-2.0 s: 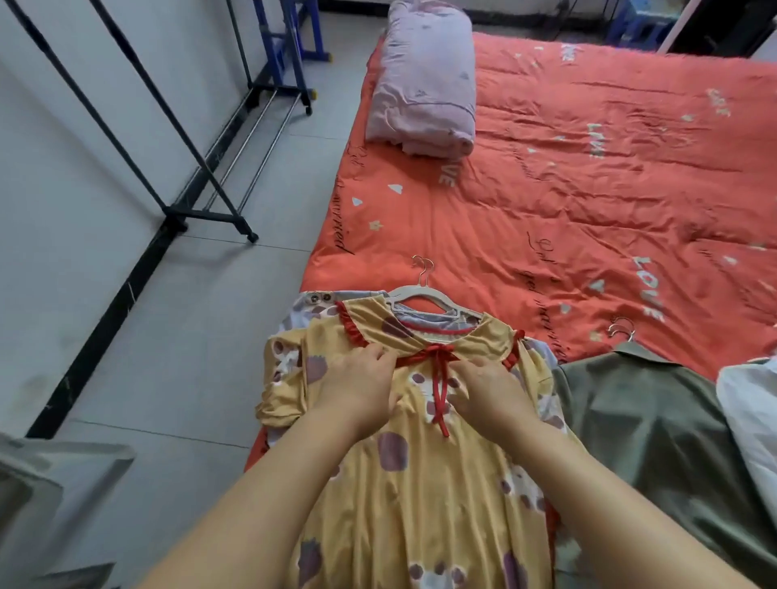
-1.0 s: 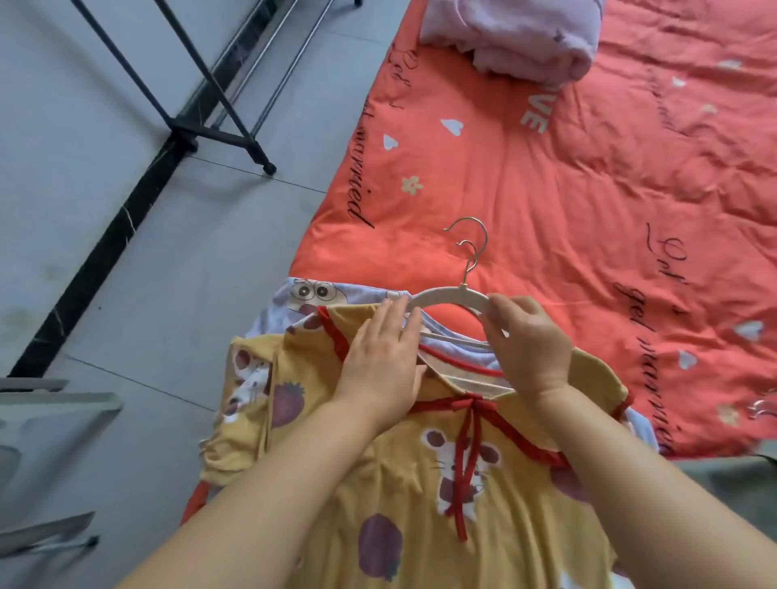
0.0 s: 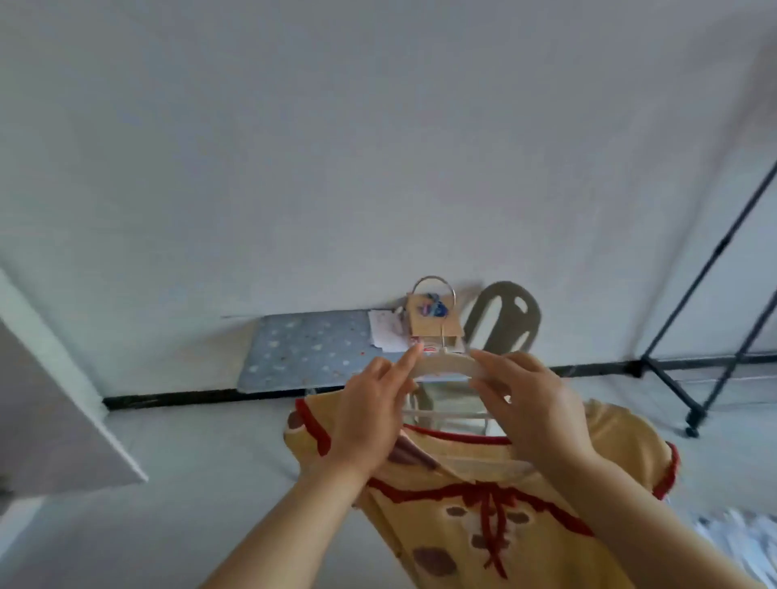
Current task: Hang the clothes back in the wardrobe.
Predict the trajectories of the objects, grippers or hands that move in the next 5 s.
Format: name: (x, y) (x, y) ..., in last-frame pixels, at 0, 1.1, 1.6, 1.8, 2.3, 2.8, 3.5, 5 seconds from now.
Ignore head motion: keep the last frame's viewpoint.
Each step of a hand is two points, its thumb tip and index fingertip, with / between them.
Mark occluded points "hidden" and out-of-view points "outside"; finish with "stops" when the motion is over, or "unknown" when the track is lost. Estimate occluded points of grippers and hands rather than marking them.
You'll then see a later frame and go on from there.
yellow red-trimmed dress on hanger: (486, 534) outside outside outside outside outside outside hidden
left hand: (411, 378)/(416, 332) outside outside outside outside outside outside (131, 345)/(140, 326)
right hand: (473, 375)/(467, 347) outside outside outside outside outside outside (156, 352)/(174, 328)

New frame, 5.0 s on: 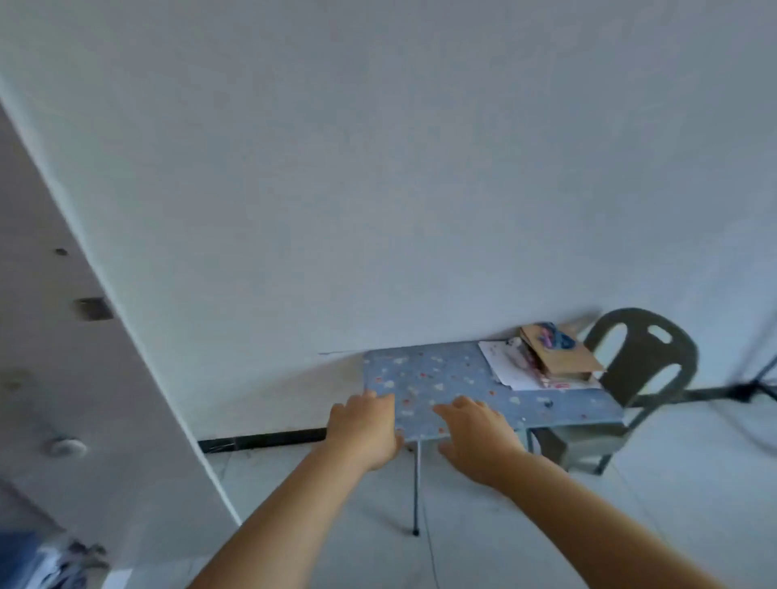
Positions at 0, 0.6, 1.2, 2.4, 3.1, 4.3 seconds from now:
lavender cartoon-print nightshirt on hanger: hidden outside outside outside outside (320, 404)
left hand: (401, 428)/(389, 399) outside outside outside outside (203, 289)/(195, 291)
right hand: (434, 436)/(431, 401) outside outside outside outside (314, 222)/(322, 225)

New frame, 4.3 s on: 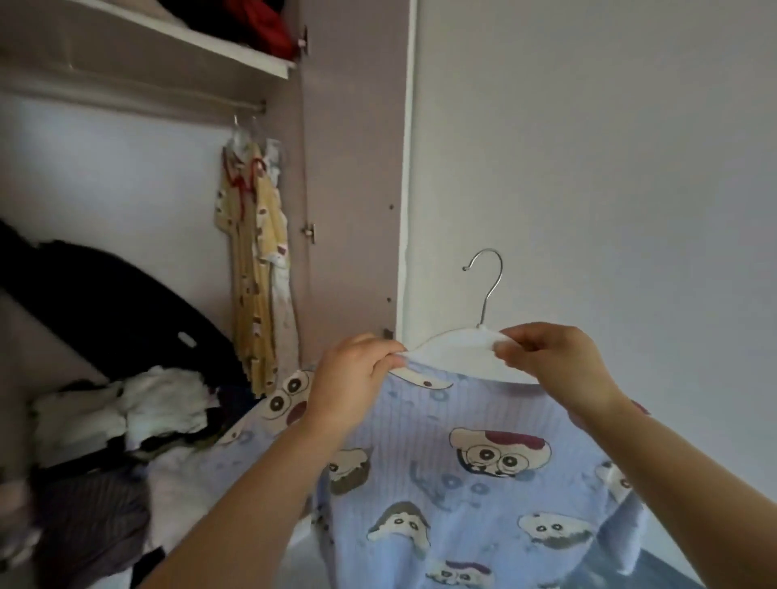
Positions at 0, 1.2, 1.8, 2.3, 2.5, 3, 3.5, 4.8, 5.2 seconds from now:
lavender cartoon-print nightshirt on hanger: (461, 498) (230, 316) (235, 223) (234, 197) (231, 206) (245, 256) (245, 256) hidden hidden
left hand: (399, 354)/(401, 352) (186, 220)/(188, 205) (210, 169)/(200, 150) (217, 160)/(208, 140) (212, 165)/(204, 147) (205, 185)/(199, 173) (209, 275)/(205, 276) unknown
right hand: (492, 343)/(491, 348) (236, 241)/(226, 219) (235, 153)/(230, 146) (232, 131)/(227, 126) (227, 139)/(223, 134) (220, 172)/(217, 163) (237, 281)/(239, 266) unknown

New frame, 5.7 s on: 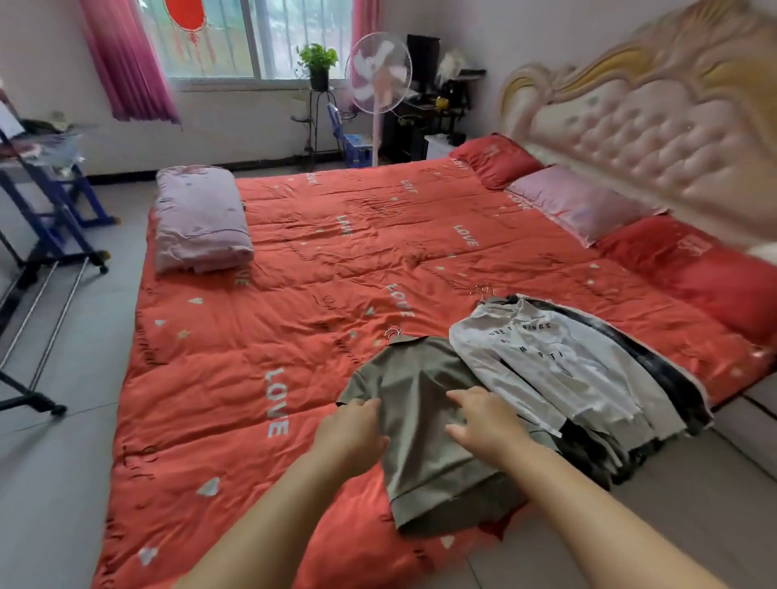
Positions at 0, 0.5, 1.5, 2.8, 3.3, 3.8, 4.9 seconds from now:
olive green collared shirt on hanger: (431, 431) (431, 431) (427, 411) outside hidden hidden hidden
left hand: (387, 435)/(379, 412) (419, 348)/(407, 336) (390, 348)/(375, 335) outside unknown
right hand: (442, 425)/(445, 390) (455, 346)/(452, 333) (392, 325)/(391, 329) (8, 492)/outside unknown

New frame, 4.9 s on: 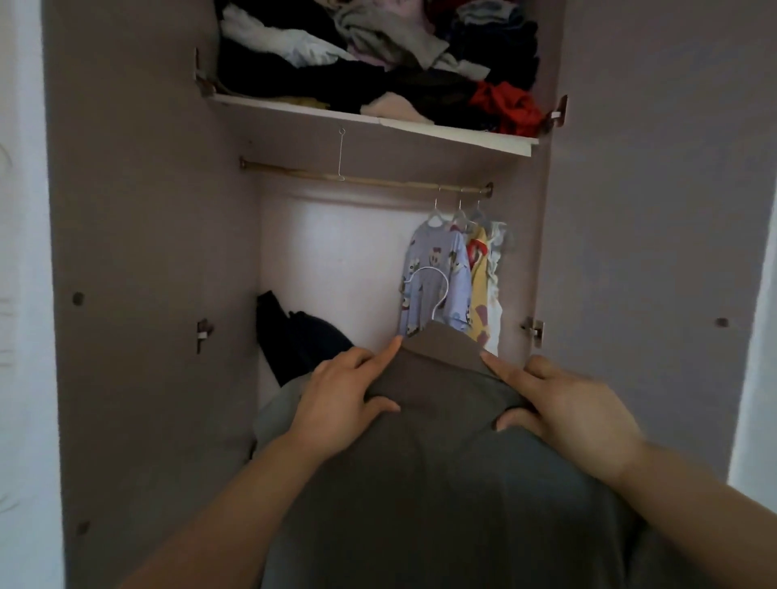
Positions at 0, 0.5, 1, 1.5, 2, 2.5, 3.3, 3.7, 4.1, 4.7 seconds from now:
olive green collared shirt on hanger: (449, 504) (407, 344) (421, 281) (417, 268) (407, 279) (407, 285) (407, 285) hidden hidden hidden
left hand: (407, 395)/(391, 323) (382, 298)/(371, 262) (398, 248)/(388, 228) (398, 242)/(390, 229) (387, 263)/(380, 250) (398, 345)/(397, 331) outside unknown
right hand: (488, 415)/(479, 355) (422, 291)/(415, 257) (425, 229)/(424, 214) (426, 216)/(428, 214) (414, 252)/(418, 234) (426, 358)/(429, 331) outside unknown

